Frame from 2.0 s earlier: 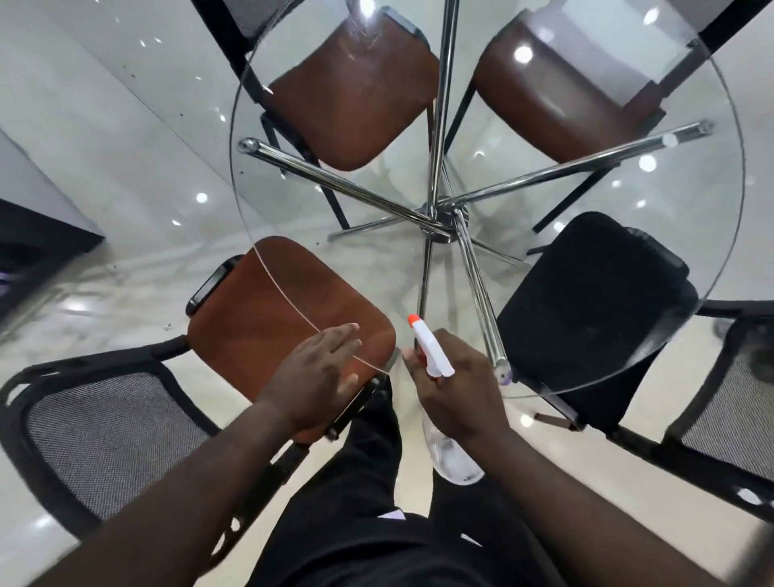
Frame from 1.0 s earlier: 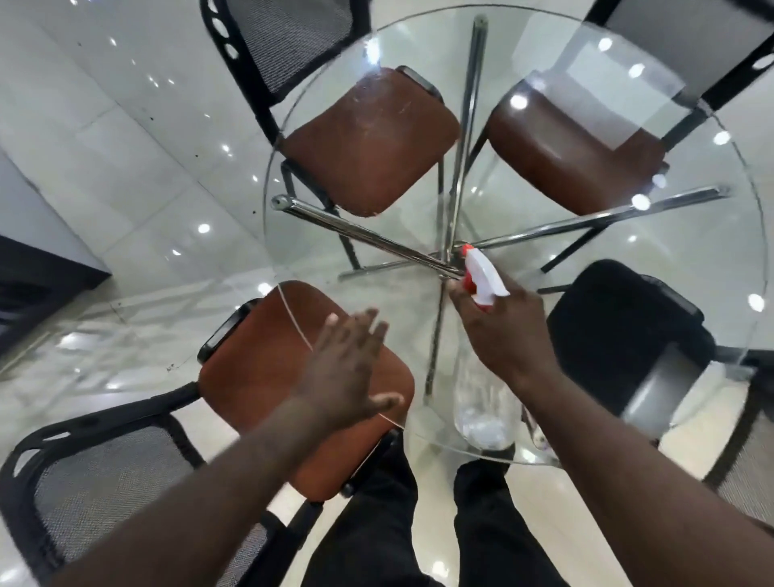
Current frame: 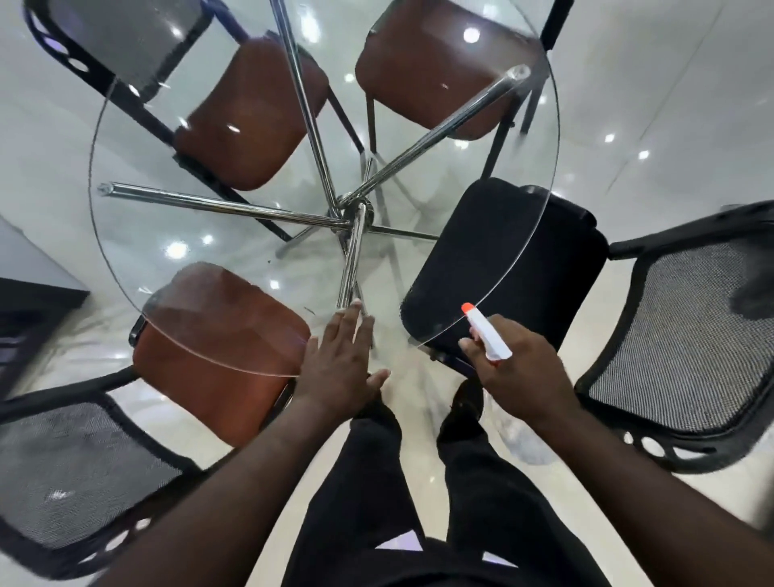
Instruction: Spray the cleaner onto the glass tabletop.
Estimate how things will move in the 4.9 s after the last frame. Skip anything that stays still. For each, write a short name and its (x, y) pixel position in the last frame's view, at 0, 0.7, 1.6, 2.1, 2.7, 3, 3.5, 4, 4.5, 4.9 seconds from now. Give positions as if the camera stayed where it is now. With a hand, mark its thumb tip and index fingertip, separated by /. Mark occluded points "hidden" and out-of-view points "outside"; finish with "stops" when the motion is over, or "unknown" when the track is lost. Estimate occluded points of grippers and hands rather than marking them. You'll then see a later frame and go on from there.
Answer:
clear spray bottle with white and red trigger: (508, 390) (427, 264) (483, 236) (563, 284) (587, 318) (611, 242) (672, 141) outside outside outside
left hand: (389, 368)/(366, 311) (330, 268)/(298, 219) (410, 259)/(393, 204) (441, 281)/(412, 249) (459, 322)/(416, 283) (499, 240)/(450, 206) (564, 213)/(510, 202) (717, 160)/(660, 159) (664, 77)/(620, 91) (645, 85)/(599, 109)
right hand: (465, 342)/(485, 349) (366, 210)/(383, 209) (451, 178)/(463, 178) (511, 250)/(529, 253) (533, 264)/(546, 267) (554, 188)/(556, 181) (614, 108)/(623, 113) outside outside (648, 3)/outside

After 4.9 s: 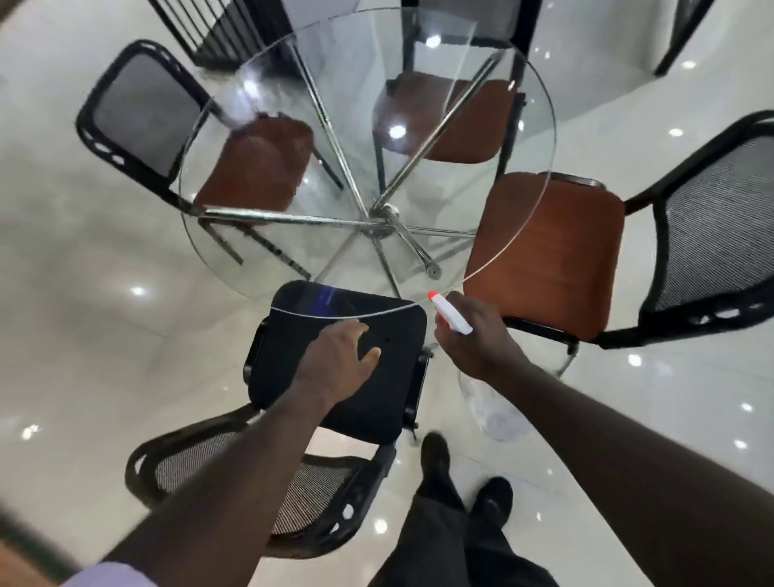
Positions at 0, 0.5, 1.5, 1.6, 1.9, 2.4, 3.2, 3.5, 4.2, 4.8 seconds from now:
clear spray bottle with white and red trigger: (478, 375) (467, 336) (517, 220) (510, 209) (464, 178) (430, 141) (615, 218) (632, 208) (537, 103) (615, 185)
left hand: (379, 346)/(365, 321) (387, 307)/(367, 277) (430, 272)/(406, 239) (419, 258)/(394, 227) (381, 224)/(353, 194) (380, 217)/(349, 182) (496, 268)/(472, 245) (498, 243)/(472, 225) (464, 156)/(436, 131) (504, 193)/(471, 177)
right hand: (452, 328)/(456, 328) (442, 313)/(443, 313) (485, 194)/(491, 193) (471, 183)/(473, 183) (426, 154)/(429, 153) (393, 117)/(396, 118) (576, 205)/(585, 199) (593, 191)/(607, 184) (505, 91)/(515, 80) (574, 166)/(576, 165)

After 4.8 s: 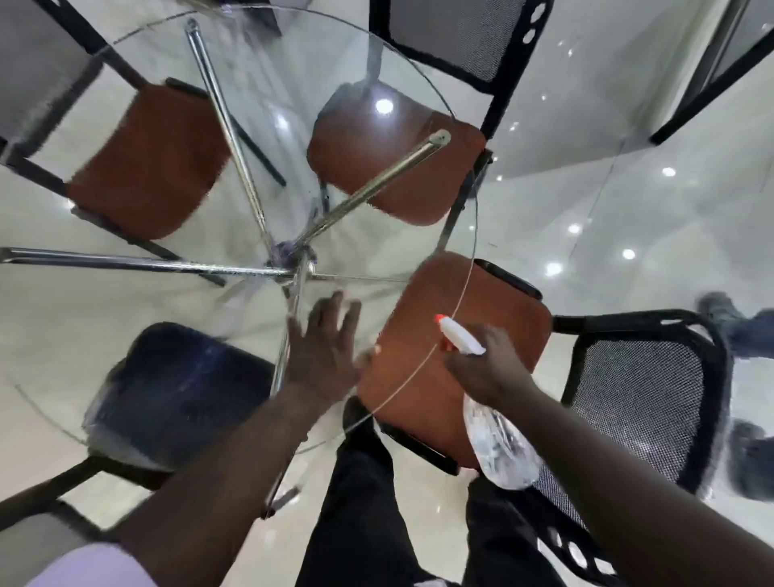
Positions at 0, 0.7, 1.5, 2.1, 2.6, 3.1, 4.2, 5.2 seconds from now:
clear spray bottle with white and red trigger: (487, 411) (739, 510) outside outside (557, 103) (525, 89) (488, 33) (376, 17)
left hand: (376, 354)/(350, 312) (518, 439)/(469, 396) outside (611, 144)/(583, 148) (499, 218)/(469, 225) (495, 214)/(452, 240) (441, 150)/(375, 155) (426, 152)/(360, 153)
right hand: (455, 359)/(456, 362) (688, 446)/(677, 429) outside (752, 87)/(755, 72) (509, 113)/(496, 120) (493, 114)/(480, 131) (445, 54)/(440, 49) (331, 40)/(326, 40)

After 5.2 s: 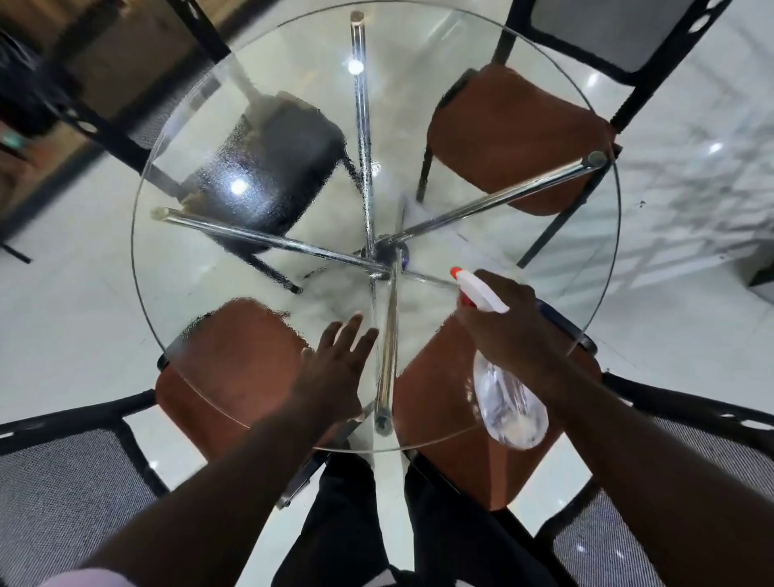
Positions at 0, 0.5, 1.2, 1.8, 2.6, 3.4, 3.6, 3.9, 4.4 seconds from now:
clear spray bottle with white and red trigger: (498, 369) (512, 522) (585, 408) (580, 256) (470, 491) (280, 466) (342, 534) outside hidden
left hand: (359, 401)/(371, 325) (362, 418)/(372, 326) (442, 339)/(456, 251) (436, 334)/(457, 244) (338, 409)/(328, 325) (234, 440)/(235, 376) (274, 436)/(283, 389) (454, 524)/(460, 452) outside
right hand: (469, 306)/(468, 300) (498, 449)/(484, 428) (570, 316)/(569, 308) (567, 190)/(561, 175) (445, 418)/(438, 401) (260, 397)/(255, 395) (340, 451)/(338, 442) outside unknown

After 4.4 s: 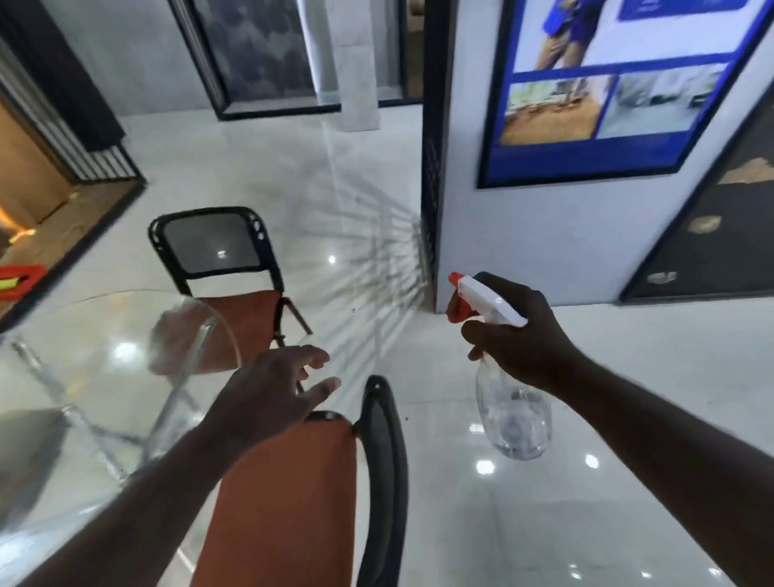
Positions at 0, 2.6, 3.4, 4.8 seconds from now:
clear spray bottle with white and red trigger: (505, 375) (154, 266) (78, 365) (178, 221)
left hand: (345, 380)/(334, 358) (192, 348)/(162, 377) (99, 475)/(54, 531) (168, 267)/(157, 282)
right hand: (474, 332)/(452, 303) (121, 289)/(111, 295) (27, 405)/(27, 406) (146, 234)/(141, 224)

